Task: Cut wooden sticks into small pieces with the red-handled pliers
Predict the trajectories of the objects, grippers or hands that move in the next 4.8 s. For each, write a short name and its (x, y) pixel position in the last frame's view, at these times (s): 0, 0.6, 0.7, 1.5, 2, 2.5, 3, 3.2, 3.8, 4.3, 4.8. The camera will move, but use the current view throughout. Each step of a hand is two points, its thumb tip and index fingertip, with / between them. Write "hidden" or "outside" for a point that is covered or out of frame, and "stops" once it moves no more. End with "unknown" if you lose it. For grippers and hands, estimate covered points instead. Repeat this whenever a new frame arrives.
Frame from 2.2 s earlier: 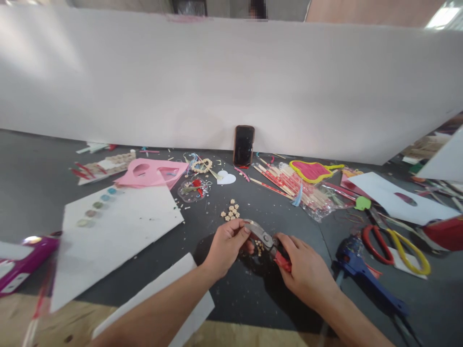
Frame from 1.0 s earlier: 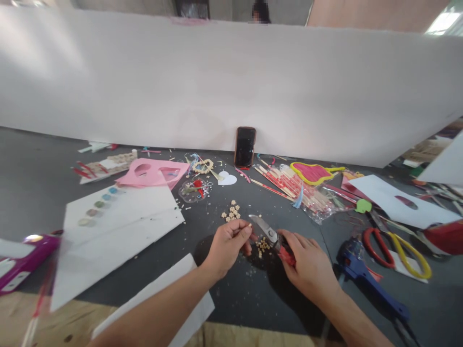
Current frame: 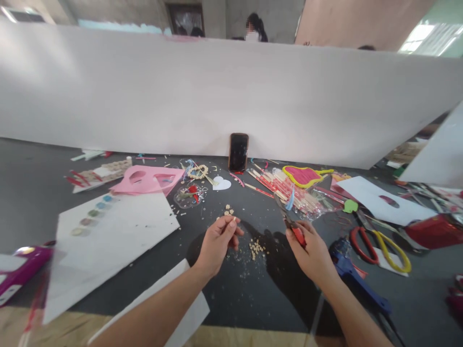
red-handled pliers: (291, 225) (294, 225) (289, 226) (270, 239) (266, 243) (265, 244) (266, 247) (266, 249) (266, 249) (267, 249) (268, 252)
short wooden stick: (235, 219) (238, 222) (239, 223) (240, 224) (242, 227) (240, 228) (241, 229) (242, 230) (242, 230) (244, 232) (245, 233)
left hand: (237, 220)/(240, 222) (240, 223)/(243, 225) (242, 224)/(245, 226) (243, 225)/(244, 228) (245, 228)/(247, 230) (244, 230)/(247, 233) (246, 232)/(246, 237) (246, 233)/(247, 238) (248, 233)/(248, 234) (249, 234)/(246, 240) (249, 236)/(247, 241)
right hand: (290, 230)/(286, 226) (291, 232)/(299, 238) (287, 234)/(296, 246) (274, 247)/(271, 243) (271, 252)/(267, 245) (269, 252)/(270, 251) (270, 253)/(270, 231) (267, 255)/(268, 238) (273, 256)/(271, 244) (273, 255)/(268, 234) (274, 258)/(269, 244)

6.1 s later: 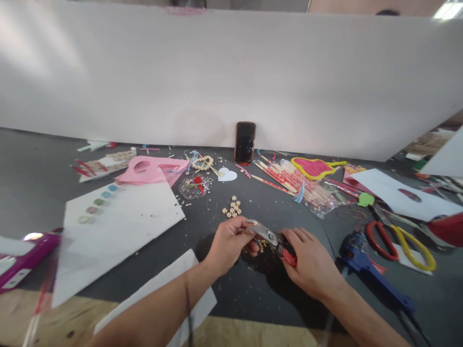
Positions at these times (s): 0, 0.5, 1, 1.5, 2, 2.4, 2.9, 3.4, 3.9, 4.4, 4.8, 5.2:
right hand: (286, 253)/(279, 238) (285, 249)/(279, 231) (285, 252)/(278, 233) (285, 250)/(280, 234) (286, 251)/(277, 227) (285, 250)/(277, 228) (286, 252)/(277, 230) (286, 254)/(278, 230) (284, 250)/(277, 228) (286, 252)/(278, 232) (286, 249)/(277, 230) (287, 251)/(276, 225)

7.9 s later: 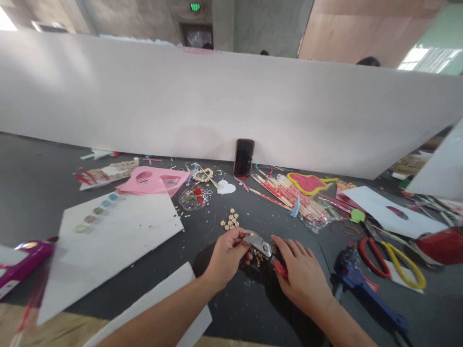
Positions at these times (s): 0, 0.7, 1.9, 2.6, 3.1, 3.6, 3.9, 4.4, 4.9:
right hand: (282, 263)/(272, 237) (282, 268)/(272, 246) (282, 267)/(273, 248) (284, 264)/(272, 236) (284, 264)/(272, 237) (284, 268)/(274, 246) (284, 267)/(274, 246) (284, 264)/(273, 237) (284, 266)/(273, 239)

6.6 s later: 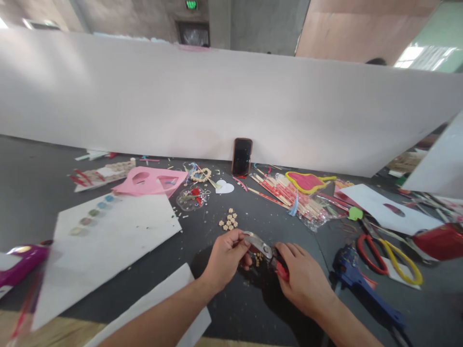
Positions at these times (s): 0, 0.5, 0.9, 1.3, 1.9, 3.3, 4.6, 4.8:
right hand: (282, 266)/(272, 249) (282, 262)/(271, 239) (282, 264)/(270, 237) (282, 268)/(272, 248) (282, 263)/(271, 239) (283, 269)/(271, 248) (282, 267)/(272, 251) (277, 272)/(270, 262)

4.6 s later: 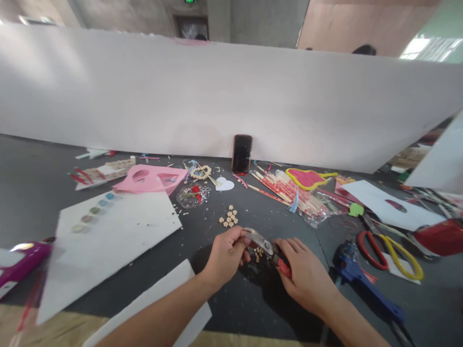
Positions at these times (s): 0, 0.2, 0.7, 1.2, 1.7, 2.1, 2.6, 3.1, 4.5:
red-handled pliers: (273, 254) (267, 262) (295, 227) (287, 236) (285, 240) (285, 240) (285, 240) (285, 240) (288, 236)
short wooden stick: (245, 232) (244, 231) (244, 226) (241, 222) (243, 225) (243, 226) (242, 223) (243, 224) (244, 226)
light blue ribbon scrap: (294, 203) (294, 203) (294, 203) (294, 203) (294, 203) (294, 203) (296, 196) (285, 218) (288, 219)
left hand: (249, 237)/(253, 244) (247, 232)/(251, 239) (246, 228)/(248, 233) (242, 225)/(246, 228) (244, 227)/(247, 231) stops
right hand: (282, 263)/(273, 247) (277, 268)/(270, 258) (295, 237)/(301, 223) (286, 242)/(293, 231) (325, 228)/(311, 215) (306, 218)/(308, 216) (281, 211)/(283, 204) (274, 236)/(267, 236) (293, 237)/(293, 238)

